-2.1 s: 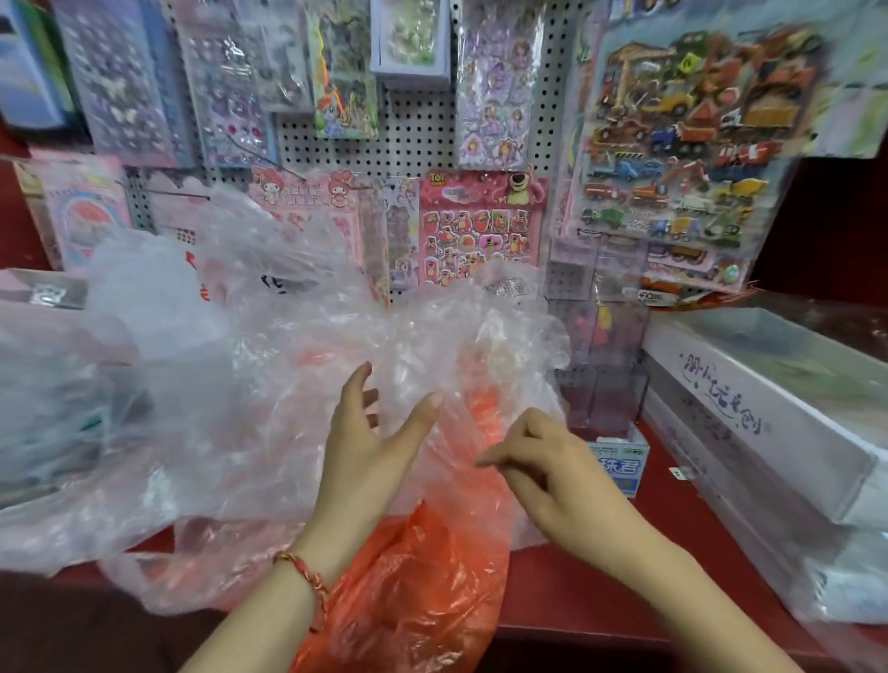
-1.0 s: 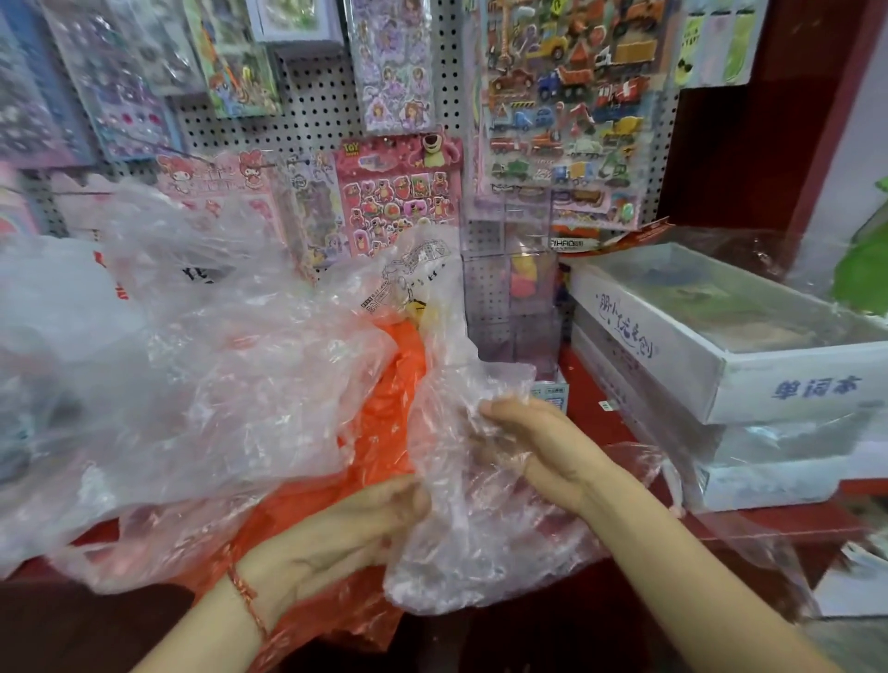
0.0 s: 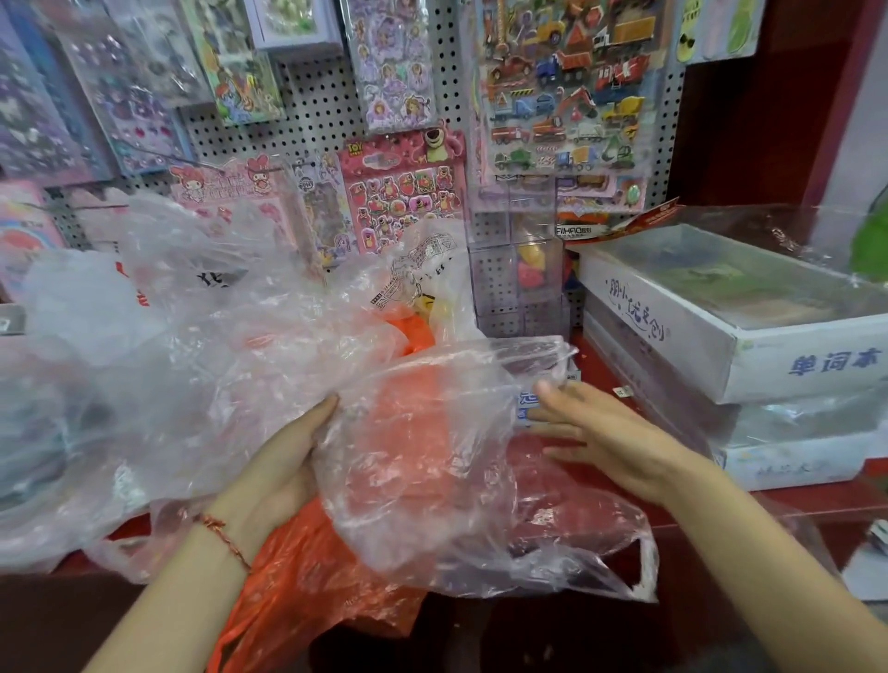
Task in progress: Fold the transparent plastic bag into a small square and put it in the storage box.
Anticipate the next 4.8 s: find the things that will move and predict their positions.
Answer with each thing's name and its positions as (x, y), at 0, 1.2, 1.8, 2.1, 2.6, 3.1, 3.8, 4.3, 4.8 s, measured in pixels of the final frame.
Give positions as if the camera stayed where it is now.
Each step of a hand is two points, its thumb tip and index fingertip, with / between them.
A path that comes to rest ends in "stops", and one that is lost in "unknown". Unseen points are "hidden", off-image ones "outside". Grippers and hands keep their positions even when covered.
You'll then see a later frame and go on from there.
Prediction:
transparent plastic bag: (444, 472) (530, 435) (489, 524) (489, 555) (464, 492) (437, 515) (459, 540) (464, 560) (454, 574)
left hand: (351, 397)/(374, 409) (450, 451)/(464, 437) (389, 438)/(388, 466) (450, 447)/(401, 475) (308, 486)/(326, 479) (333, 455)/(344, 444) (288, 529)/(306, 554) (418, 431)/(429, 461) (405, 434)/(435, 446)
right hand: (522, 387)/(522, 396) (564, 358)/(571, 364) (564, 319)/(502, 466) (466, 449)/(490, 463) (579, 370)/(585, 393) (478, 415)/(495, 395) (515, 351)/(521, 373) (457, 461)/(466, 433) (472, 506)/(451, 476)

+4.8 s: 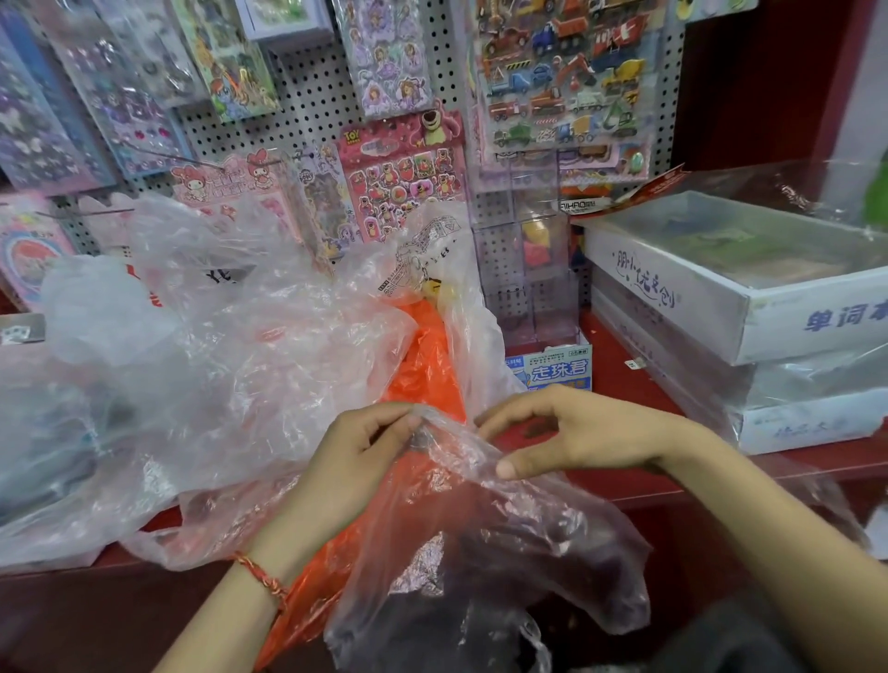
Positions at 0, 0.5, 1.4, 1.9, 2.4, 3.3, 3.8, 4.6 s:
transparent plastic bag: (479, 541) (479, 557) (504, 575) (515, 584) (511, 543) (479, 507) (462, 518) (428, 575)
left hand: (423, 412)/(453, 420) (415, 433)/(449, 436) (429, 466)/(433, 415) (423, 470)/(424, 468) (379, 465)/(391, 460) (339, 409)/(365, 416) (350, 418)/(361, 429) (352, 481)/(365, 460)
right hand: (493, 476)/(470, 450) (471, 504)/(464, 487) (450, 470)/(451, 467) (437, 498)/(446, 487) (529, 405)/(532, 398) (536, 417)/(538, 419) (581, 374)/(599, 386) (422, 459)/(431, 446)

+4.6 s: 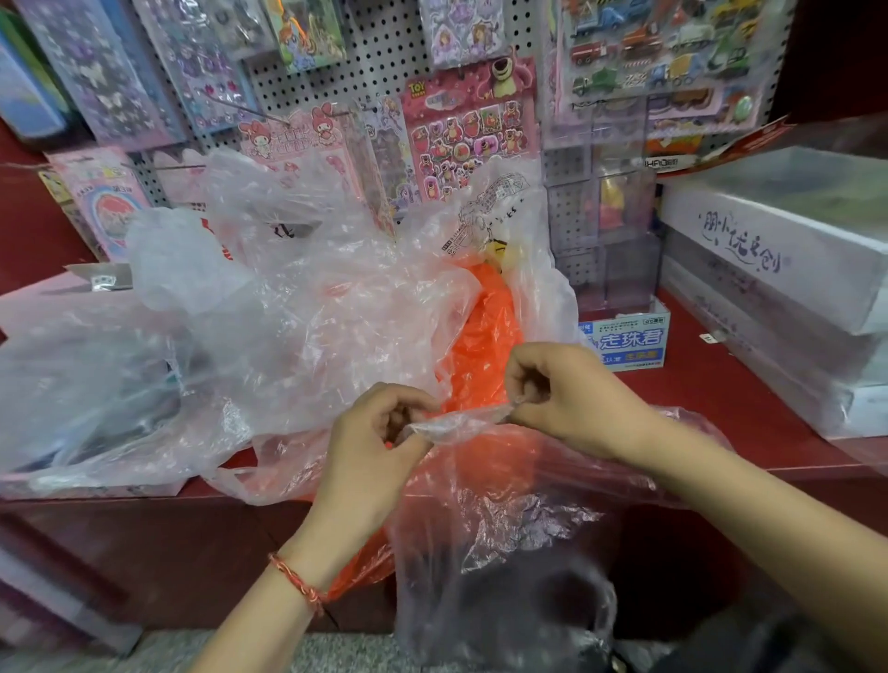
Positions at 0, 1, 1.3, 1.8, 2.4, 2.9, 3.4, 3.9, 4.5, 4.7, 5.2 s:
transparent plastic bag: (506, 527) (519, 526) (517, 521) (522, 542) (491, 497) (523, 482) (500, 393) (511, 401) (507, 379) (506, 375) (526, 350)
left hand: (426, 433)/(446, 411) (446, 430)/(457, 415) (463, 441)/(460, 410) (463, 438)/(474, 372) (394, 387)/(394, 359) (409, 387)/(426, 334) (420, 282)/(413, 261) (467, 381)/(420, 378) (400, 422)/(407, 425) (409, 418)/(415, 424) (407, 398)/(402, 411)
right hand: (497, 416)/(513, 401) (515, 391)/(507, 401) (508, 412)/(497, 378) (486, 390)/(492, 397) (620, 367)/(593, 426) (661, 308)/(654, 323) (558, 394)/(522, 350) (511, 387)/(516, 344) (583, 489)/(564, 448) (547, 512)/(545, 477) (626, 394)/(661, 428)

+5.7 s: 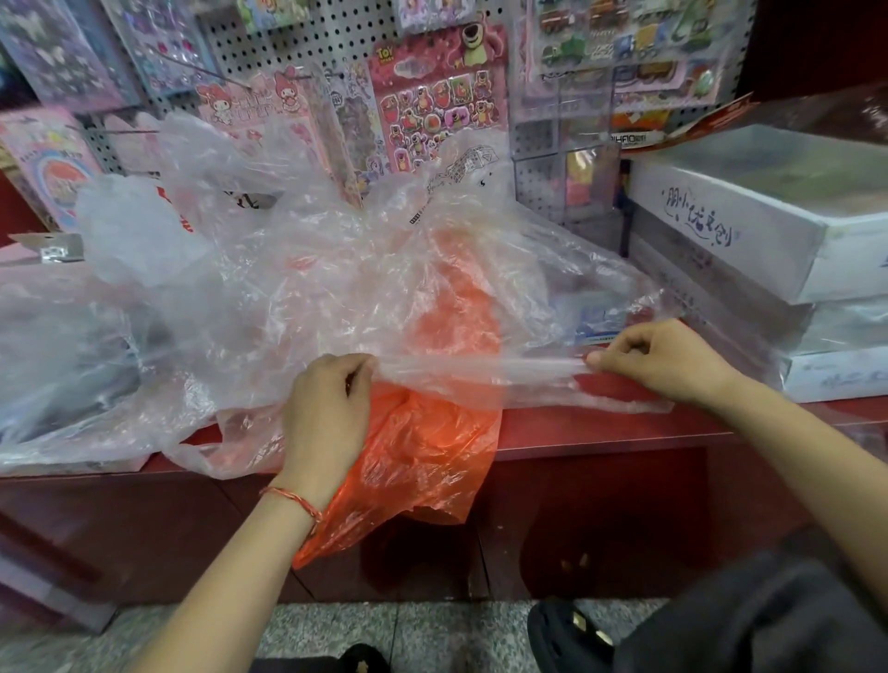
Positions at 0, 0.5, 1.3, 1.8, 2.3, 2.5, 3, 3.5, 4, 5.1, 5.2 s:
transparent plastic bag: (506, 326) (530, 335) (587, 449) (558, 471) (567, 492) (552, 477) (543, 455) (540, 507) (543, 469) (547, 388) (563, 393)
left hand: (367, 359)/(377, 368) (406, 329)/(418, 366) (501, 394)/(501, 382) (434, 372)/(454, 380) (485, 432)/(491, 427) (452, 352)/(453, 364) (461, 387)/(455, 405) (482, 405)/(480, 410) (465, 388)/(469, 399) (433, 344)/(420, 385) (454, 370)/(461, 405)
right hand: (582, 360)/(602, 374) (473, 391)/(475, 341) (516, 366)/(522, 395) (545, 477)/(563, 482) (506, 485)/(479, 391) (471, 452)/(521, 447) (444, 526)/(479, 518) (486, 416)/(502, 422) (518, 353)/(530, 372) (709, 300)/(692, 261) (671, 297)/(645, 263)

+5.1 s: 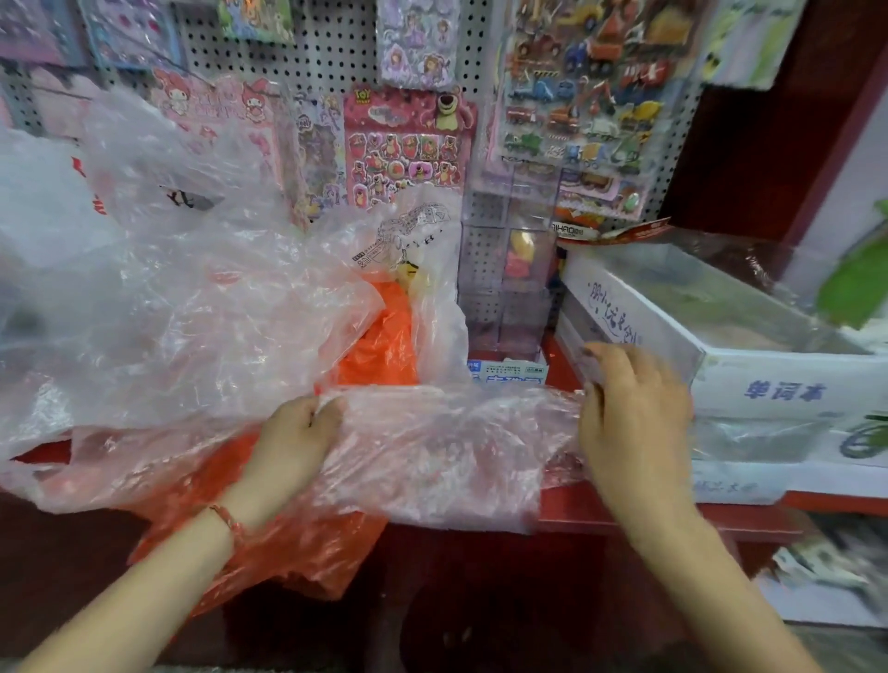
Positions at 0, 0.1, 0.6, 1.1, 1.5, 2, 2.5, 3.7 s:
transparent plastic bag: (451, 455) (465, 463) (456, 481) (459, 470) (472, 462) (456, 455) (469, 462) (461, 459)
left hand: (346, 389)/(322, 431) (364, 419)/(363, 458) (360, 441)/(356, 478) (430, 568)/(419, 481) (420, 500)/(422, 507) (359, 432)/(348, 464) (448, 503)/(419, 466) (384, 502)/(387, 514)
right hand: (608, 395)/(599, 357) (575, 388)/(558, 352) (466, 464)/(484, 423) (462, 505)/(467, 436) (520, 491)/(495, 488) (500, 425)/(531, 440) (503, 415)/(523, 421) (496, 467)/(480, 465)

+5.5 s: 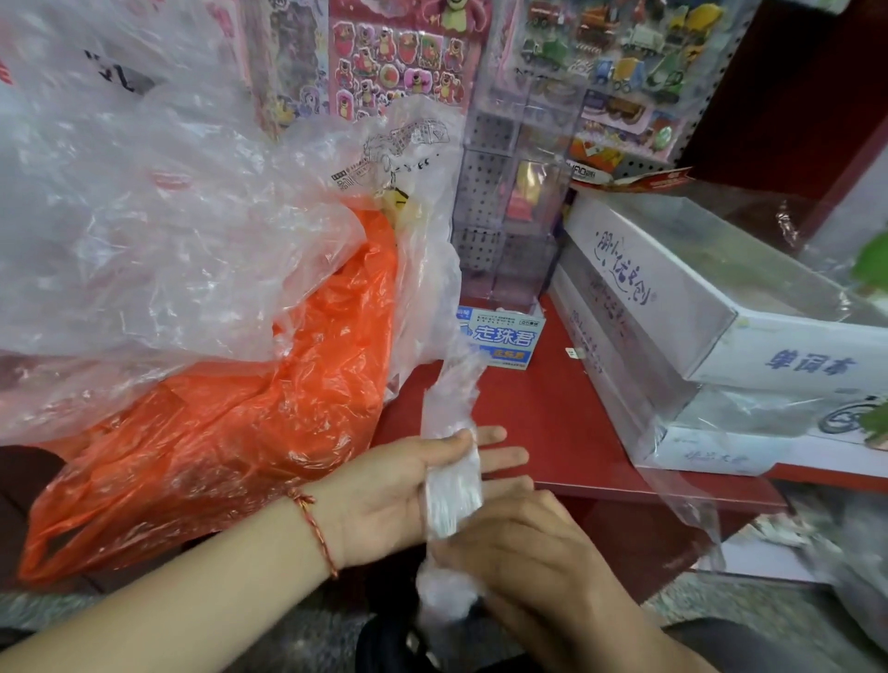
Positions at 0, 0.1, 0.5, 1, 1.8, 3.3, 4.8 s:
transparent plastic bag: hidden (455, 467) (475, 466) (457, 465) (460, 459) (460, 460) (430, 460)

